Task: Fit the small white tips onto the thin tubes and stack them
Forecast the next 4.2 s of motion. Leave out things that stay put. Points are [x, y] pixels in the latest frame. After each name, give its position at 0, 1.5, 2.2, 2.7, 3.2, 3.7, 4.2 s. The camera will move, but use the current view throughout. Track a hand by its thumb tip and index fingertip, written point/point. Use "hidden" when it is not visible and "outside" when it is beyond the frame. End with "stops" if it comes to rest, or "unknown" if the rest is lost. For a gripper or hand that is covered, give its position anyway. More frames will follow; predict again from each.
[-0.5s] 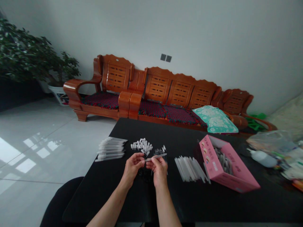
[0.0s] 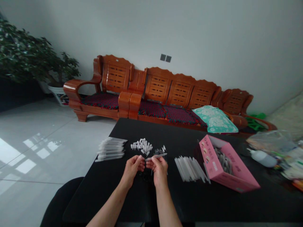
translucent pen tube: [156, 157] [161, 158] [154, 160] [149, 160] [144, 161] [143, 161] [138, 158]
small white tip: hidden [142, 151] [139, 153] [136, 154] [137, 154] [137, 155] [128, 153]
left hand: [144, 157]/[144, 159] [141, 153]/[145, 149] [140, 153]/[140, 153] [136, 151]/[138, 152] [138, 150]/[140, 151] [137, 152]/[139, 151] [127, 151]/[127, 149]
right hand: [153, 157]/[154, 157] [160, 157]/[160, 160] [154, 159]/[151, 160] unknown

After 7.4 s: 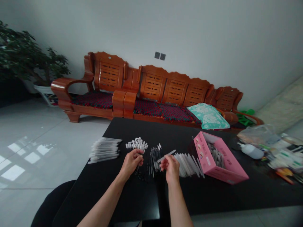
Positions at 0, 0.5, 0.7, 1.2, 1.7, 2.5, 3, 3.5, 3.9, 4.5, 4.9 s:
translucent pen tube: [166, 156] [159, 151] [159, 151] [144, 158] [161, 159] [156, 160] [152, 155] stops
left hand: [144, 155]/[143, 153] [139, 163]/[141, 161] [139, 163]/[142, 162] [130, 151]/[133, 145] [131, 155]/[132, 152] [136, 155]/[137, 156] [138, 158]/[138, 157] [139, 158]/[139, 157] stops
right hand: [166, 155]/[165, 159] [159, 150]/[158, 152] [158, 150]/[157, 152] [143, 157]/[143, 159] [161, 158]/[160, 159] [156, 159]/[155, 161] [151, 155]/[150, 156] stops

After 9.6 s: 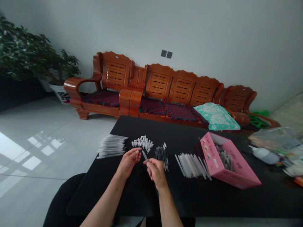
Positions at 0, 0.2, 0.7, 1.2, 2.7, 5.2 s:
translucent pen tube: [147, 159] [146, 159] [145, 160] [155, 158] [145, 160] [111, 155]
left hand: [140, 151]/[141, 148] [139, 151]/[139, 148] [139, 151]/[140, 149] [142, 154]/[143, 153] [141, 150]/[141, 149] [101, 146]/[99, 146]
right hand: [148, 161]/[144, 164] [147, 161]/[142, 164] [146, 161]/[143, 167] [155, 158]/[152, 160] [146, 161]/[144, 167] [176, 164]/[176, 166]

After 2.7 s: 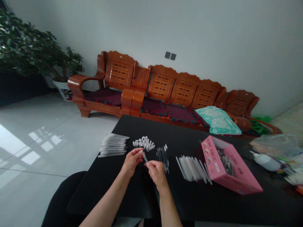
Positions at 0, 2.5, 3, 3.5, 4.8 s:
translucent pen tube: [147, 161] [112, 154] hidden hidden hidden
translucent pen tube: hidden [176, 165] [174, 165] [174, 165] [169, 151]
thin ink refill: hidden hidden hidden [157, 166] [151, 156]
left hand: [143, 151]/[143, 149] [102, 144]/[100, 145] [140, 153]/[140, 152] [158, 160]/[155, 158] [148, 159]/[148, 162]
right hand: [148, 162]/[145, 168] [177, 166]/[177, 169] [175, 164]/[174, 168] [175, 164]/[174, 169] [168, 150]/[167, 150]

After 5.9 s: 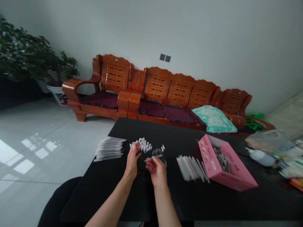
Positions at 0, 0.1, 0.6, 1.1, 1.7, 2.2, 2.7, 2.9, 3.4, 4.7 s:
translucent pen tube: [153, 158] [158, 158] [162, 160] [159, 158] stops
left hand: [135, 147]/[139, 143] [137, 149]/[138, 146] [142, 161]/[144, 160] [147, 161]/[146, 161] [148, 161]/[147, 162] [149, 161]/[148, 161] [148, 158]/[147, 163] [149, 159]/[148, 159] [149, 160]/[147, 159] [149, 161]/[147, 155]
right hand: [153, 156]/[153, 158] [158, 157]/[158, 158] [162, 158]/[162, 160] [158, 157]/[158, 158] stops

